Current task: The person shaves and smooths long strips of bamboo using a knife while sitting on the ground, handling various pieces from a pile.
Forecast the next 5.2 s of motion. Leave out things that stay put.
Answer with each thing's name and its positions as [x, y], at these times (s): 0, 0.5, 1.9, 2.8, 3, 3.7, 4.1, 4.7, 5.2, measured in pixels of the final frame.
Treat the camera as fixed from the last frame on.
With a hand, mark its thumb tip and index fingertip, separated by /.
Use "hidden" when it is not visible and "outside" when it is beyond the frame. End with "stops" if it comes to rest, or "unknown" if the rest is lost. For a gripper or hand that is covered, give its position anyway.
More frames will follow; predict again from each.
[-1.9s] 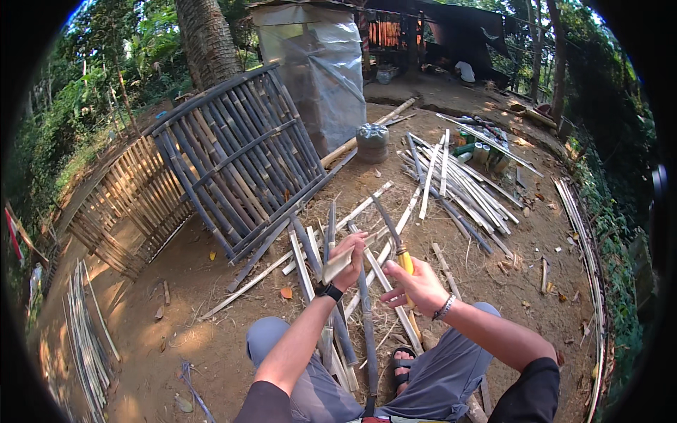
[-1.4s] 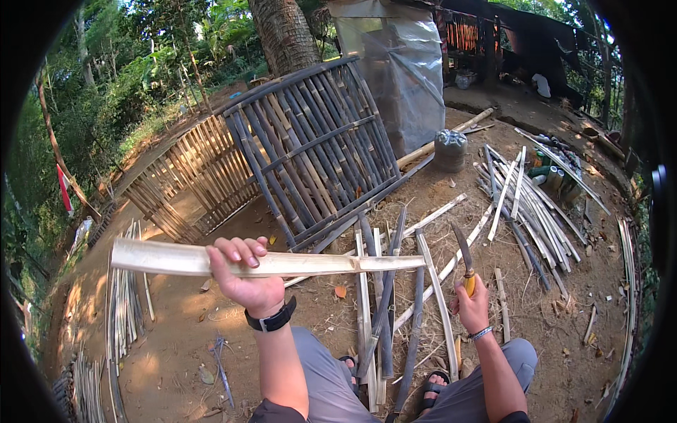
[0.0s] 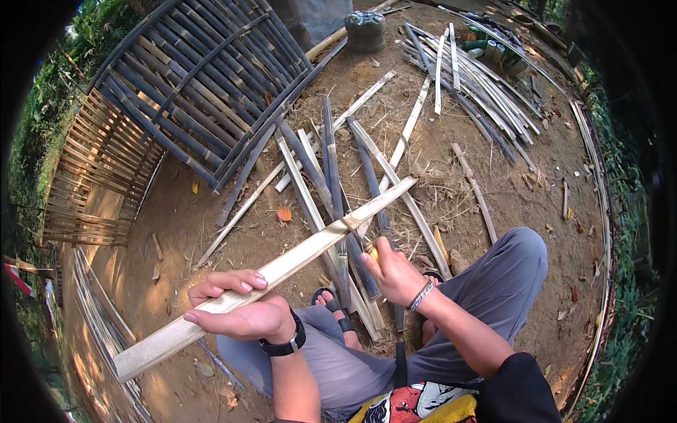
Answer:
knife with yellow handle: [363, 242] [348, 241] [345, 254] [370, 239] [356, 254] [343, 264] [329, 309] [357, 289] [346, 291]
wide bamboo strip, pale inside and dark outside: [291, 262] [304, 257] [315, 262] [315, 265] [316, 263] [301, 274] [299, 307] [317, 322] [316, 300]
left hand: [182, 315]/[213, 287] [191, 332]/[230, 294] [200, 342]/[238, 306] [207, 345]/[244, 308] [208, 344]/[244, 309] [161, 362]/[201, 342] [145, 390]/[178, 381] outside/[203, 415] [154, 402]/[184, 396]
right hand: [366, 251]/[382, 253] [355, 258]/[370, 266] [356, 260]/[366, 274] [368, 252]/[376, 269] [367, 257]/[374, 275] [350, 267]/[361, 285] [338, 316]/[349, 323] [363, 297]/[371, 306] [357, 291]/[368, 305]

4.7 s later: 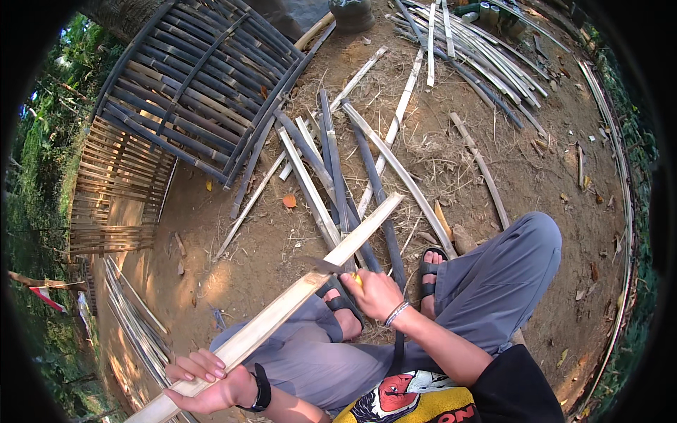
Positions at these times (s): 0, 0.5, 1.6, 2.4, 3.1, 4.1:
knife with yellow handle: [342, 271] [335, 272] [357, 244] [362, 239] [382, 226] [375, 224]
wide bamboo strip, pale inside and dark outside: [288, 302] [293, 283] [292, 279] [293, 277] [294, 275] hidden
left hand: [163, 387]/[188, 378] [154, 368]/[178, 364] [162, 352]/[180, 351] stops
right hand: [345, 278]/[359, 287] [343, 272]/[359, 286] [355, 252]/[370, 270] [370, 237]/[383, 255] [376, 234]/[385, 251] [372, 233]/[385, 248]

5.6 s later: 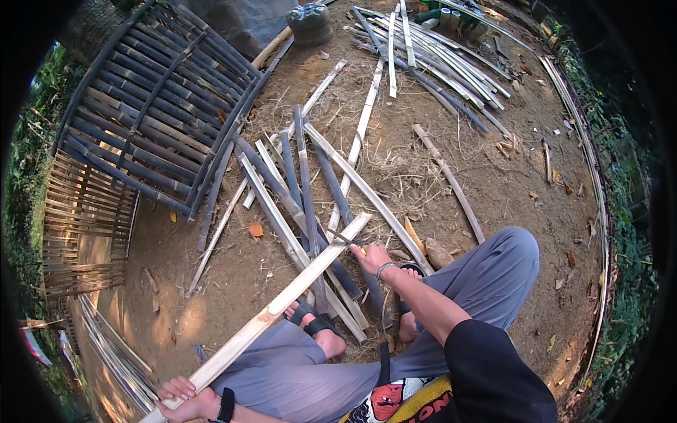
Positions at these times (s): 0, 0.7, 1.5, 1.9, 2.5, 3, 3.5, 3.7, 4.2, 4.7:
knife with yellow handle: [349, 241] [350, 246] [366, 228] [330, 266] [331, 276] [321, 292] [335, 272] [348, 256] [313, 300] [337, 277]
wide bamboo strip, pale inside and dark outside: [277, 307] [278, 306] [282, 301] [268, 316] [260, 338] [264, 331] [270, 327] [272, 326] [270, 327] [269, 332]
left hand: [153, 401]/[169, 398] [153, 401]/[169, 397] [150, 399]/[166, 396] [158, 419]/[168, 398] outside/[182, 408] outside/[179, 407] outside/[179, 408] outside/[178, 408] outside/[181, 408] outside/[182, 413]
right hand: [351, 247]/[363, 259] [358, 242]/[372, 256] [363, 231]/[379, 245] [330, 272]/[346, 284] [324, 288]/[340, 304] [325, 289]/[345, 302] [336, 276]/[354, 292] [344, 264]/[362, 282] [318, 300]/[342, 307] [336, 289]/[354, 303]

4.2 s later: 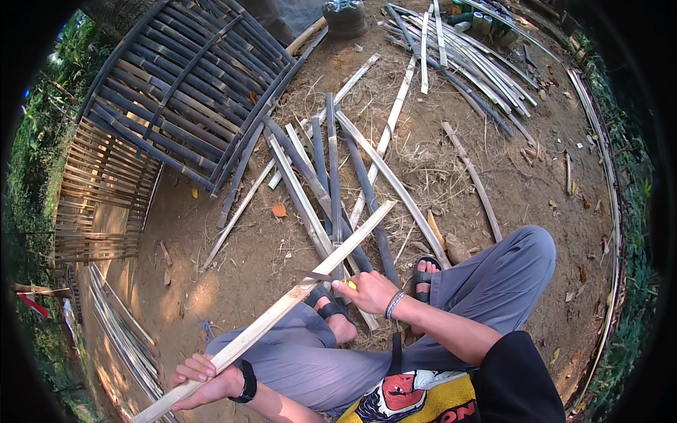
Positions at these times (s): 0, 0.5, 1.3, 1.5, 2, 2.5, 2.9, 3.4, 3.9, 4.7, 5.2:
knife with yellow handle: [333, 279] [360, 259] [343, 272] [353, 260] [359, 253] [346, 271] [344, 277] [344, 281] [360, 252] [341, 267] [363, 243]
right hand: [339, 279]/[360, 290] [357, 271]/[373, 288] [346, 273]/[364, 288] [349, 267]/[365, 282] [360, 256]/[375, 274] [354, 265]/[371, 282] [348, 275]/[364, 294] [347, 283]/[363, 297] [358, 260]/[371, 278] [344, 272]/[359, 283] [361, 249]/[374, 266]

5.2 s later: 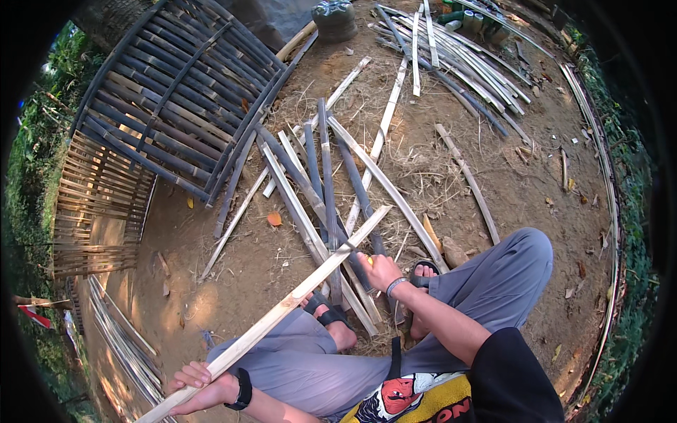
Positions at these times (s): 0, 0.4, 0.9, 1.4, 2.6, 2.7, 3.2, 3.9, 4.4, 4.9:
knife with yellow handle: [357, 252] [357, 248] [367, 235] [363, 235] [318, 294] [344, 272] [317, 305] [334, 285] [346, 269] [356, 263]
wide bamboo strip, pale inside and dark outside: [290, 302] [294, 299] [295, 295] [298, 289] [263, 337] [267, 334] [267, 327] [273, 321] [274, 325] [276, 317]
left hand: [170, 412]/[183, 385] [171, 413]/[183, 385] [168, 408]/[182, 380] [163, 406]/[176, 379] [179, 416]/[199, 397] [181, 417]/[203, 399] [177, 413]/[199, 397] [176, 414]/[197, 399] [180, 421]/[206, 406] [175, 414]/[199, 400]
right hand: [355, 259]/[369, 274] [357, 255]/[372, 272] [373, 239]/[387, 255] [372, 233]/[388, 247] [338, 308]/[351, 299] [350, 291]/[364, 283] [345, 315]/[346, 303] [364, 297]/[363, 288] [369, 287]/[368, 279] [372, 280]/[371, 273]

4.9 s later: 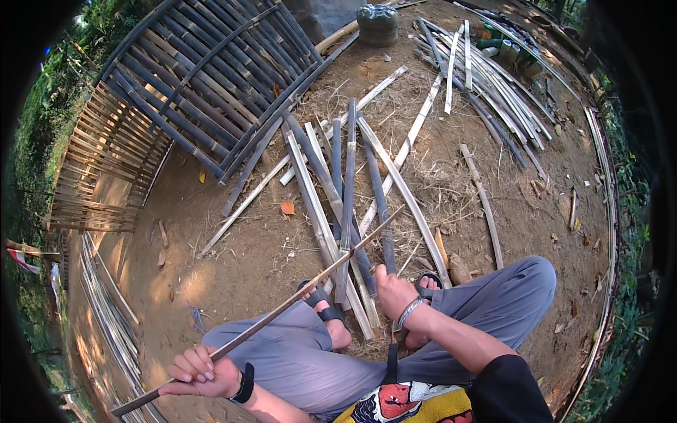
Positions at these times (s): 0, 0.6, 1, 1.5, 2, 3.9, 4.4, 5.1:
knife with yellow handle: [371, 263] [356, 268] [385, 239] [378, 241] [403, 227] [362, 303] [377, 282] [375, 290]
wide bamboo strip, pale inside and dark outside: [288, 304] [289, 300] [293, 298] [296, 291] [311, 276] [318, 324] stops
left hand: [160, 392]/[190, 381] [157, 390]/[187, 379] [158, 388]/[186, 377] [154, 384]/[180, 375] [144, 377]/[169, 368] outside stops
right hand: [384, 283]/[384, 275] [374, 284]/[376, 276] [393, 260]/[394, 253] [393, 257]/[394, 251] [404, 243]/[405, 238] [392, 313]/[392, 303] [388, 304]/[388, 293] [392, 310]/[392, 301]

